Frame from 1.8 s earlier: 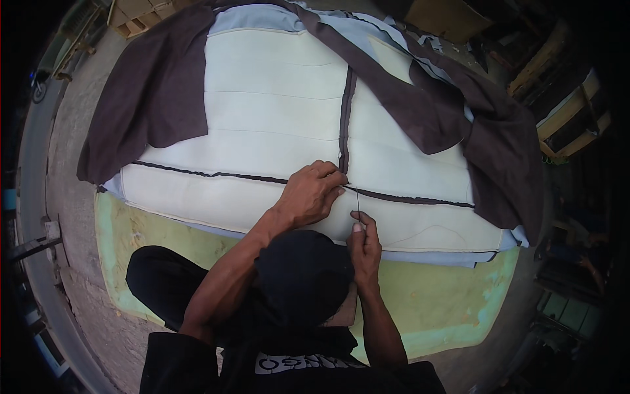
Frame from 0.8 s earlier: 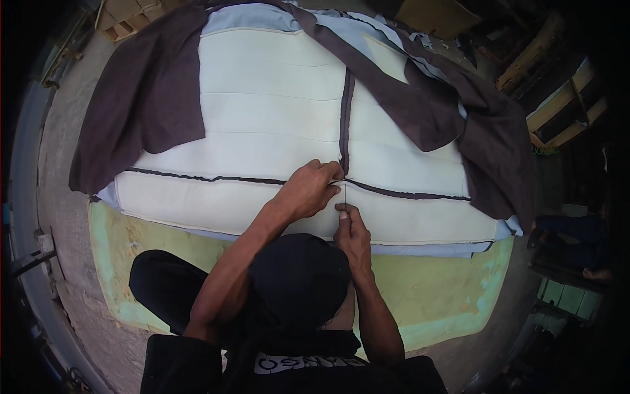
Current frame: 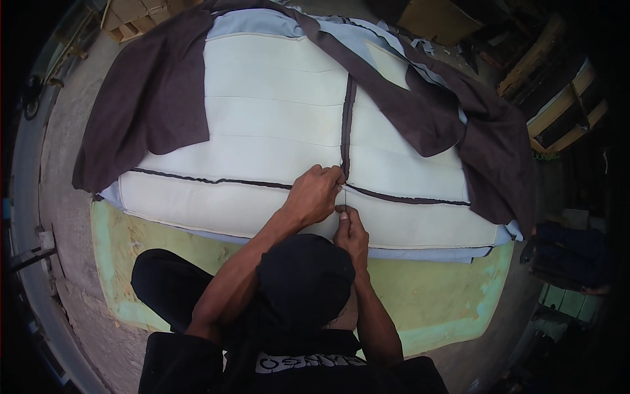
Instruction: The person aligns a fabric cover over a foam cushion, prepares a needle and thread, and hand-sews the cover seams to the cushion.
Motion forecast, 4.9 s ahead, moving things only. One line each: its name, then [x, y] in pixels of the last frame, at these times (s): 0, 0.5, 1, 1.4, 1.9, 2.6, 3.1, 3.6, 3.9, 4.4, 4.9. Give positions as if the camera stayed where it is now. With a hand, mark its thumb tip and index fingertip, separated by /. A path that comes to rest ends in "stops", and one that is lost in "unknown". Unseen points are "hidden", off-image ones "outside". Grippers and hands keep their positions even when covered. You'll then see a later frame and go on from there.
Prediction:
long sewing needle with thread: [345, 199] [344, 191] [345, 196] [346, 195] [346, 200] [344, 201] [342, 193] [338, 190] [339, 195] [339, 175] [333, 112]
left hand: [338, 187]/[338, 182] [335, 181]/[334, 177] [343, 182]/[339, 179] [343, 182]/[338, 179] [340, 191]/[340, 182] [337, 193]/[337, 186] [333, 194]/[337, 188] [333, 193]/[335, 186] [330, 195]/[333, 189] [342, 184]/[338, 175] [338, 108]/[344, 117]
right hand: [345, 214]/[340, 209] [345, 202]/[338, 202] [347, 208]/[340, 209] [347, 209]/[341, 208] [346, 214]/[340, 211] [344, 215]/[338, 213] [344, 206]/[338, 204] [341, 195]/[334, 196] [342, 206]/[335, 208] [341, 204]/[334, 208] [339, 202]/[333, 202]

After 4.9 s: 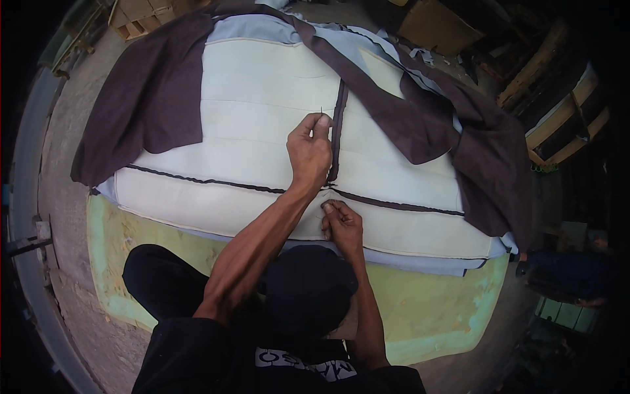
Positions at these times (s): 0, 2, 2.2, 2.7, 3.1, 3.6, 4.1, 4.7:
long sewing needle with thread: [322, 116] [325, 186] [302, 176] [322, 143] [241, 112] [189, 91] [264, 126] [62, 134]
left hand: [327, 112]/[333, 122] [319, 192]/[315, 184] [302, 171]/[301, 175] [322, 137]/[338, 155] [237, 97]/[266, 111] [116, 72]/[146, 58] [216, 91]/[264, 92] [42, 150]/[60, 118]
right hand: [327, 208]/[322, 208] [328, 211]/[323, 209] [358, 233]/[357, 228] unknown

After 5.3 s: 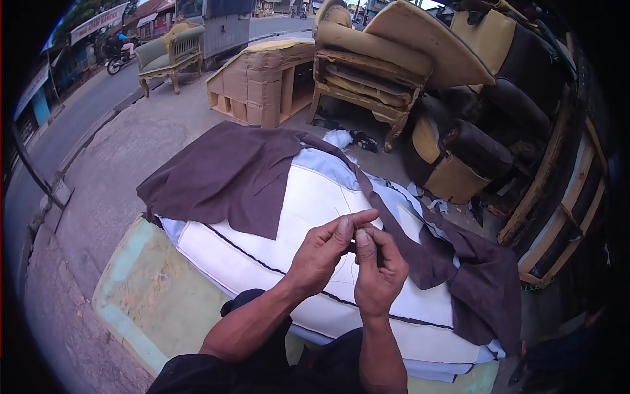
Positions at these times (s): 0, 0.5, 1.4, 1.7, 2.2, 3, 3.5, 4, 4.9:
long sewing needle with thread: [350, 225] [348, 225] [323, 260] [360, 243] [402, 327] [384, 314] [373, 307] [372, 301] [357, 313]
left hand: [343, 220]/[372, 218] [338, 219]/[350, 236] [307, 264]/[301, 268] [342, 242]/[336, 252] [369, 310]/[364, 315] [363, 305]/[370, 307] [365, 302]/[369, 304] [364, 298]/[366, 298] [351, 312]/[359, 310]
right hand: [363, 237]/[362, 232] [351, 242]/[356, 236] [331, 278]/[329, 269] [381, 241]/[369, 239] [545, 341]/[546, 328] outside [375, 314]/[393, 295] [387, 301]/[387, 300] [363, 322]/[364, 320]

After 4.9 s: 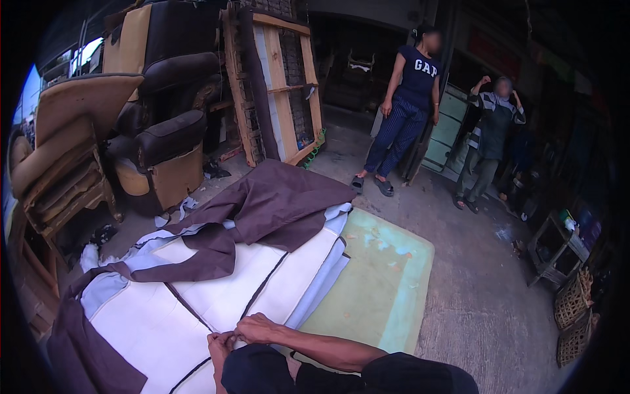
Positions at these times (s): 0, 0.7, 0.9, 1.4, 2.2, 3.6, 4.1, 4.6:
long sewing needle with thread: [233, 337] [225, 327] [223, 327] [222, 327] [229, 330] [233, 334] stops
left hand: [232, 341]/[232, 334] [222, 326]/[225, 329] [222, 326]/[225, 329] [222, 327]/[225, 328] [226, 330]/[227, 331] [229, 336]/[230, 335] stops
right hand: [243, 335]/[243, 334] [223, 305]/[233, 258] [206, 246]/[229, 203] [149, 192]/[163, 137] [236, 335]/[231, 325] [239, 329]/[237, 323] [238, 339]/[235, 332] [238, 337]/[238, 333]

